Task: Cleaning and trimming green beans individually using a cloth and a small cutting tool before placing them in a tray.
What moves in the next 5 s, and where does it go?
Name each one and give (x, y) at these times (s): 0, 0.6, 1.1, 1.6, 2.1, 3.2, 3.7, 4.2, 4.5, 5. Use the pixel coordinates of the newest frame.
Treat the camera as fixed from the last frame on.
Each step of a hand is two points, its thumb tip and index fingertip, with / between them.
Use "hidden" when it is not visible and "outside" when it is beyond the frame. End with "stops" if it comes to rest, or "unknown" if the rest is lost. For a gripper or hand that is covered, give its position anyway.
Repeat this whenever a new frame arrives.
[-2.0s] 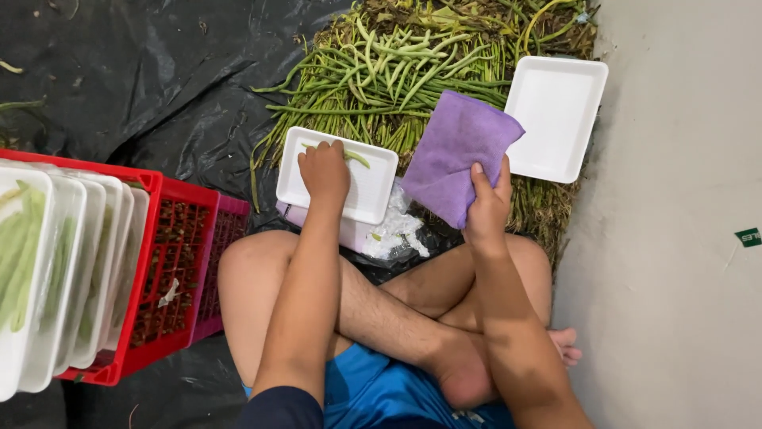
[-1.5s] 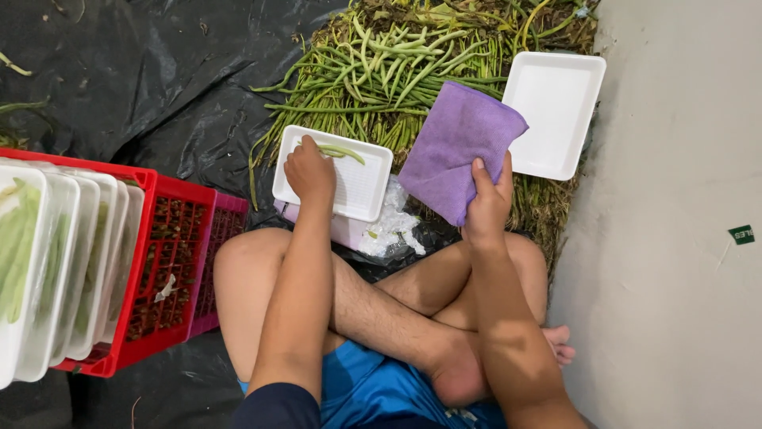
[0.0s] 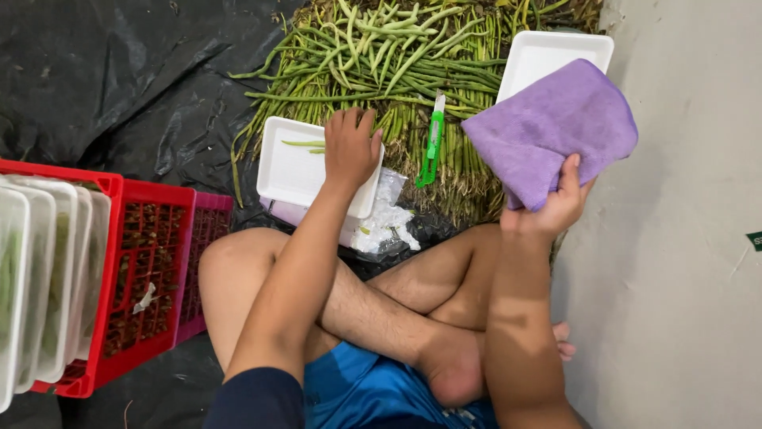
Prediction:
purple cloth: (552, 129) (449, 145) (406, 214) (401, 245) stops
green utility knife: (432, 143) (432, 143) (432, 143) (432, 143) (432, 143) (432, 148) (403, 187) (396, 190) stops
green bean: hidden hidden hidden (333, 98) (314, 208) (336, 200) stops
left hand: (380, 129)/(373, 114) (392, 107)/(382, 91) (375, 93)/(370, 92) (304, 90)/(311, 91) (323, 194)/(333, 186) (363, 181)/(366, 171) (354, 177)/(359, 166) (358, 179)/(361, 167) stops
right hand: (575, 149)/(594, 143) (474, 151)/(489, 147) (428, 211)/(429, 203) (419, 163)/(435, 150) (432, 165)/(447, 154) (425, 166)/(436, 165) (402, 194)/(396, 184) (395, 197)/(391, 188) stops

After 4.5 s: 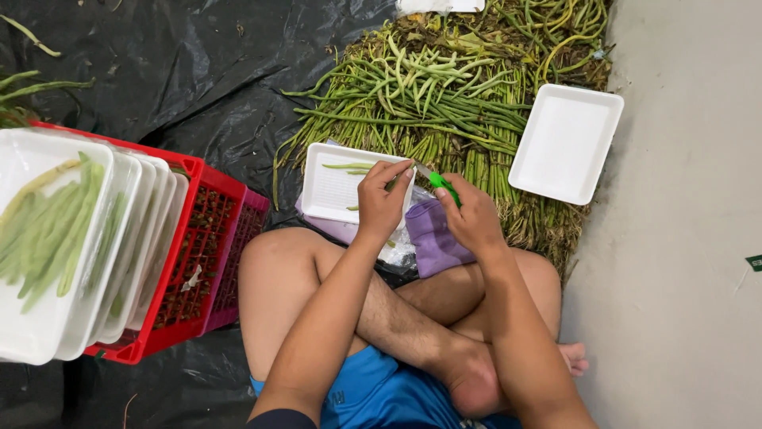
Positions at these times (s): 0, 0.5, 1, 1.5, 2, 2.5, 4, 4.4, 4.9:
green utility knife: (442, 185) (442, 185) (443, 184) (474, 170) (434, 208) (438, 203) (448, 192) stops
green bean: (383, 187) (384, 187) (386, 188) (385, 178) (368, 170) (378, 170) (398, 176) stops
left hand: (411, 172)/(413, 162) (412, 173)/(414, 163) (417, 174)/(418, 164) (403, 166)/(407, 156) (347, 154)/(349, 143) (349, 155)/(353, 144) (413, 167)/(421, 167) stops
right hand: (441, 189)/(437, 181) (443, 188)/(438, 182) (446, 189)/(438, 184) (476, 177)/(469, 174) (414, 204)/(411, 196) (424, 193)/(424, 192) (437, 192)/(434, 197) stops

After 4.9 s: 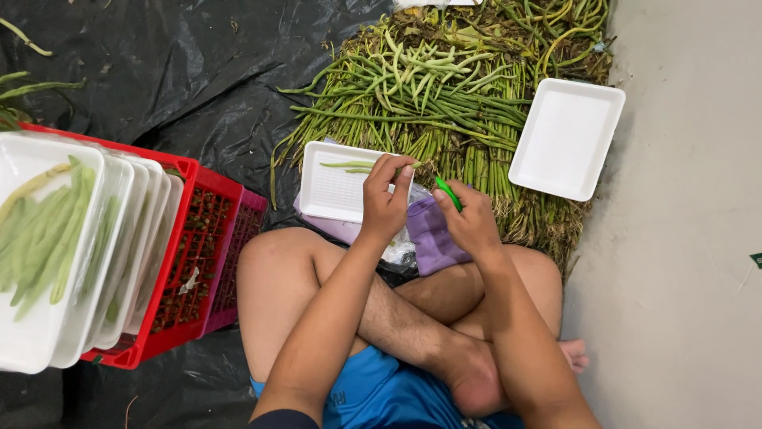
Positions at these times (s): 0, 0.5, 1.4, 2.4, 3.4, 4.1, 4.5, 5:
green utility knife: (445, 189) (447, 190) (459, 181) (459, 168) stops
white foam tray: (354, 184) (354, 184) (354, 184) (353, 176) (351, 160) (356, 164) stops
green bean: (394, 174) (400, 177) (365, 156) (323, 167) stops
left hand: (409, 165)/(419, 163) (420, 171)/(427, 167) (367, 150)/(378, 147) (306, 139)/(310, 132) (315, 143)/(321, 135) stops
right hand: (437, 191)/(432, 197) (437, 189)/(433, 198) (447, 183)/(455, 195) (356, 221)/(346, 195) (359, 198)/(363, 197) (368, 210)/(374, 200) stops

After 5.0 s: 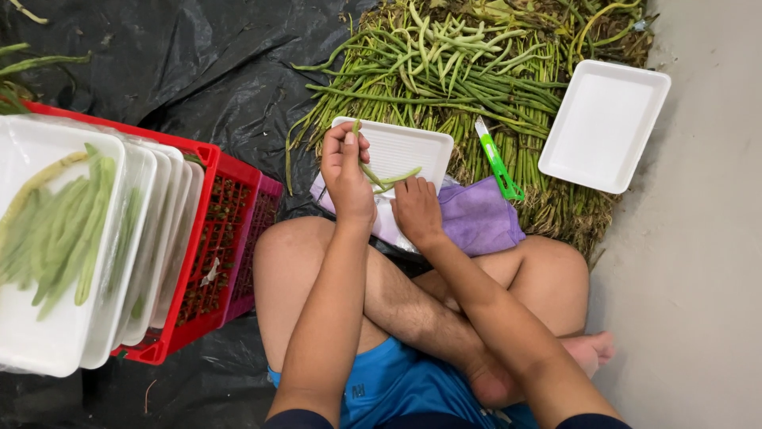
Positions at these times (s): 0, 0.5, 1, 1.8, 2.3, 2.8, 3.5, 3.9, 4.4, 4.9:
white foam tray: (388, 158) (387, 157) (391, 155) (392, 155) (392, 156) (390, 153) (384, 152) (383, 182) (371, 193) (368, 193)
left hand: (350, 134)/(357, 126) (351, 134)/(358, 126) (354, 135)/(361, 127) (353, 135)/(360, 127) (352, 134)/(360, 127) (352, 134)/(359, 126) (334, 132)/(342, 122) stops
right hand: (394, 202)/(400, 190) (394, 205)/(401, 186) (395, 205)/(401, 195) (402, 206)/(404, 198) (402, 202)/(404, 203) (391, 190)/(390, 179) (390, 160)/(397, 152) (399, 163)/(404, 156) (394, 176)/(399, 167) (379, 176)/(386, 175)

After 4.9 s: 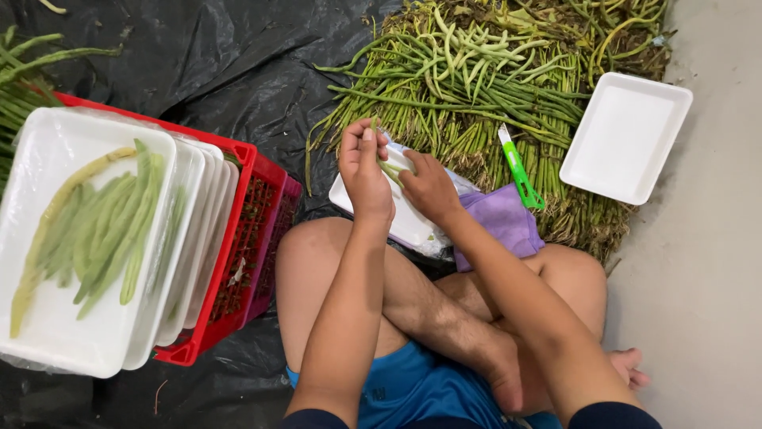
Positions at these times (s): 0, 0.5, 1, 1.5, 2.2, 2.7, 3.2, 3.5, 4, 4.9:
white foam tray: (391, 193) (396, 194) (395, 194) (396, 193) (397, 192) (398, 191) (400, 193) (405, 183) (403, 182) (424, 157)
right hand: (398, 177)/(405, 176) (403, 170)/(407, 166) (399, 174)/(397, 164) (428, 190)/(437, 179) (417, 173)/(426, 171) (390, 232)/(402, 220) (393, 219)/(400, 215) (402, 197)/(410, 197) (404, 177)/(417, 175) (436, 173)/(446, 182)

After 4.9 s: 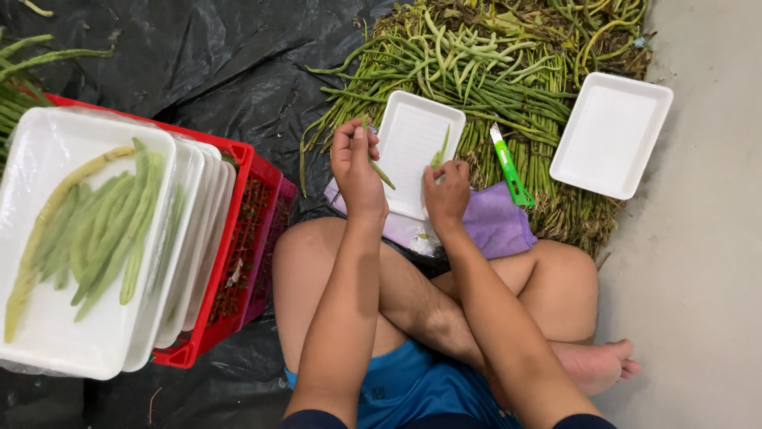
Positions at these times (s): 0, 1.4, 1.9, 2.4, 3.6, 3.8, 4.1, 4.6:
green bean: (374, 164) (390, 174) (395, 176) (398, 176) (402, 179) (405, 180) (407, 173) (427, 160)
left hand: (360, 128)/(367, 120) (377, 135)/(383, 131) (385, 140)/(391, 134) (389, 140)/(396, 135) (395, 144)/(403, 139) (398, 146)/(404, 140) (406, 151)/(411, 144) (433, 158)/(441, 147)

